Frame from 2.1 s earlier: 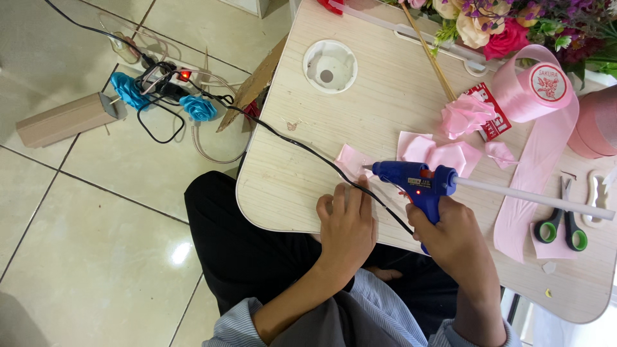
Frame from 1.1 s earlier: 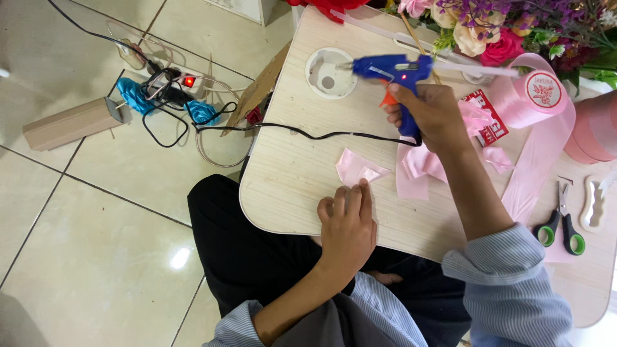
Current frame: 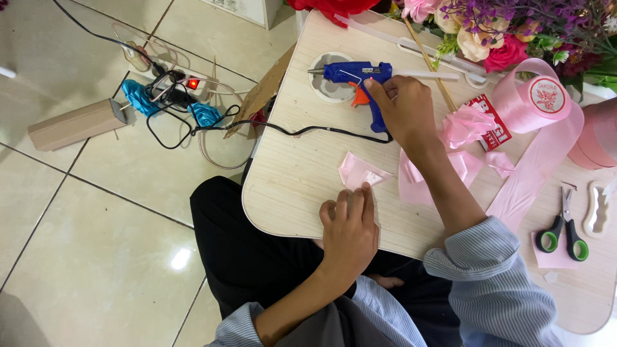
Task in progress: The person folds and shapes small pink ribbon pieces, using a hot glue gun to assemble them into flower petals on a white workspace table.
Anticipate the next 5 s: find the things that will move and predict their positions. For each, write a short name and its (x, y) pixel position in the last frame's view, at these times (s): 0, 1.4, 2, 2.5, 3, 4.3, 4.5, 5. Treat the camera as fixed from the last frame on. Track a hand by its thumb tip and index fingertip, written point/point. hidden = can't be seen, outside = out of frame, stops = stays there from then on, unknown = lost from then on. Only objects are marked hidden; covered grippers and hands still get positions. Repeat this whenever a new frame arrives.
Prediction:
brown cardboard sheet: (260, 93) (260, 93) (260, 93) (260, 93) (260, 93) (272, 83) stops
left hand: (370, 215)/(369, 185) (383, 198)/(371, 186) (372, 184)/(368, 186) (373, 189)/(375, 184) (373, 190)/(374, 181) (276, 106)/(265, 80) (274, 93)/(273, 74) (257, 97)/(265, 84)
right hand: (366, 81)/(382, 94) (384, 186)/(383, 188) (381, 180)/(381, 178) (379, 178)/(380, 174) (383, 177)/(378, 178) (398, 154)/(397, 151) (369, 114)/(395, 110) (360, 113)/(380, 110)

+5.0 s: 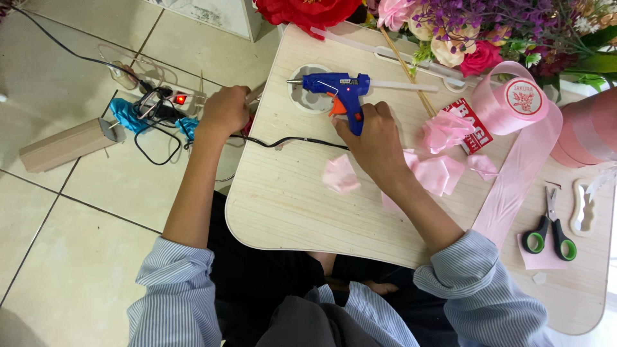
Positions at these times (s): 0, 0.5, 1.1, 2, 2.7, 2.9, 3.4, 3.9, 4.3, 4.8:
blue hot glue gun: (342, 91) (389, 45) (353, 73) (351, 80) stops
brown cardboard sheet: (254, 95) (249, 35) (295, 81) stops
folded pink ribbon petal: (340, 174) (340, 174) (340, 174) (344, 165) (439, 199) (457, 204) (484, 181) (455, 178) (469, 182) (483, 192)
rectangular pink ribbon piece: (389, 201) (389, 201) (389, 201) (389, 201) (389, 201) (389, 201) (389, 201) (389, 201) (397, 190) (387, 182)
folded pink ribbon petal: (401, 166) (401, 166) (401, 166) (401, 166) (401, 166) (401, 166) (401, 166) (401, 166) (412, 169) (443, 173)
folded pink ribbon petal: (439, 174) (439, 174) (439, 174) (439, 174) (439, 174) (439, 174) (439, 174) (439, 174) (437, 180) (441, 188)
left hand: (241, 110)/(248, 98) (254, 70)/(248, 56) (346, 130)/(350, 131) (332, 172)/(337, 172) (422, 200)/(425, 181) (426, 223)/(427, 186) (391, 200)/(399, 187) (369, 192)/(370, 167) (397, 221)/(397, 200) (379, 217)/(379, 200)
right hand: (340, 123)/(360, 119) (394, 91)/(388, 85) (364, 101)/(372, 98) (438, 153)/(435, 146) (446, 206)/(450, 201) (464, 216)/(464, 212) (490, 187)/(491, 189) (466, 184)/(468, 178) (418, 188)/(410, 169) (422, 188)/(423, 171)

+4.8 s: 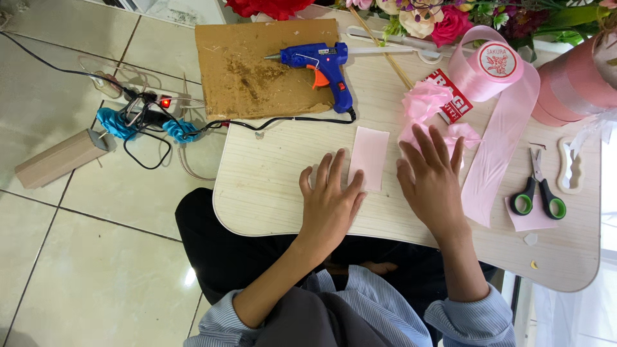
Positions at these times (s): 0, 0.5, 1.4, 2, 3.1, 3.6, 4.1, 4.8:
blue hot glue gun: (323, 62) (323, 62) (323, 62) (323, 62) (323, 60) (359, 76) (415, 165) (383, 176)
folded pink ribbon petal: (449, 150) (425, 149) stops
rectangular pink ribbon piece: (368, 159) (363, 154) (394, 133) (420, 146) (329, 154) (325, 153) (326, 150) (323, 144)
folded pink ribbon petal: (410, 138) (371, 145) stops
left hand: (363, 193)/(361, 177) (306, 173)/(306, 174) (265, 185)/(259, 190) (202, 200)/(198, 203) (332, 184)/(321, 161) (330, 183)/(315, 157) (326, 178)/(315, 150) (324, 170)/(309, 143)
right hand: (402, 161)/(402, 144) (358, 194)/(361, 170) (396, 156)/(395, 156) (439, 166)/(439, 171) (321, 86)/(343, 91) (350, 124)/(351, 113) (403, 199)/(396, 183) (370, 191)/(355, 195)

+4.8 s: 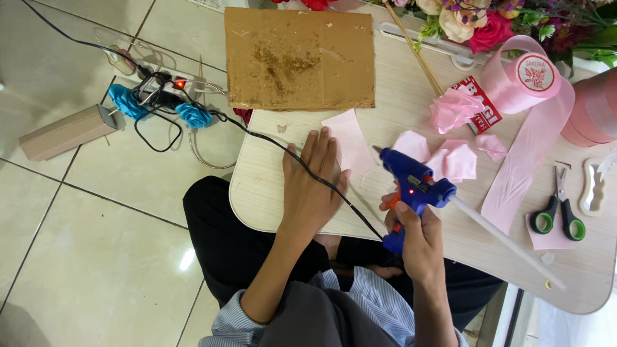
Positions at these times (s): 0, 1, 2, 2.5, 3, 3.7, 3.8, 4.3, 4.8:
blue hot glue gun: (415, 183) (388, 188) (392, 186) (391, 186) (396, 183) (431, 156) (438, 113) (342, 53) (341, 59)
right hand: (398, 197)/(380, 199) (375, 207)/(363, 222) (377, 205)/(369, 225) (376, 205)/(371, 227) (382, 202)/(375, 223) (416, 177)/(387, 179) (417, 138)/(393, 147) (347, 57)/(336, 82) (386, 173)/(375, 167)

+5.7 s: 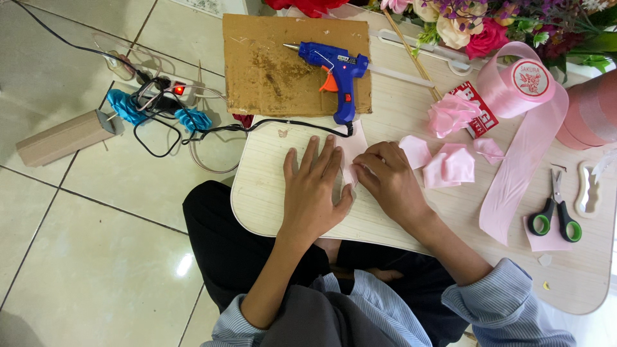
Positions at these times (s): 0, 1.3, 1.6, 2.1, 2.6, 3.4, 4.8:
blue hot glue gun: (340, 66) (340, 66) (340, 66) (340, 66) (340, 66) (342, 67) (439, 174)
left hand: (350, 187)/(342, 150) (350, 187)/(341, 151) (351, 188)/(345, 151) (352, 188)/(350, 157) (351, 188)/(351, 160) (347, 186)/(356, 168) (349, 194)/(364, 169)
right hand: (357, 164)/(357, 163) (354, 177)/(357, 172) (358, 177)/(360, 171) (356, 181)/(355, 170) (355, 183)/(356, 171) (338, 89)/(356, 113) (427, 203)/(414, 178)

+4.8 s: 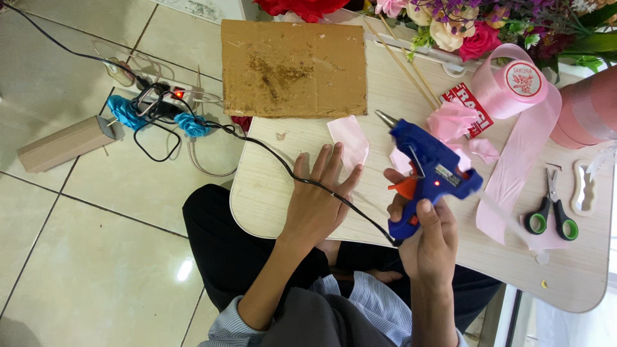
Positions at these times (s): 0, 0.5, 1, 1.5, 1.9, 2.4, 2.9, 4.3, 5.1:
blue hot glue gun: (434, 172) (404, 187) (391, 186) (396, 183) (394, 183) (395, 184) (396, 183) (350, 61) (354, 66)
left hand: (347, 193)/(362, 169) (343, 191)/(360, 169) (341, 193)/(355, 175) (342, 192)/(359, 170) (342, 192)/(358, 171) (343, 195)/(359, 170) (342, 191)/(359, 171) (347, 192)/(358, 181) (348, 185)/(349, 175)
right hand: (423, 201)/(410, 176) (397, 206)/(379, 202) (388, 205)/(373, 216) (391, 203)/(378, 215) (390, 204)/(379, 218) (391, 203)/(381, 216) (392, 203)/(382, 219) (352, 61)/(356, 95) (367, 170)/(364, 169)

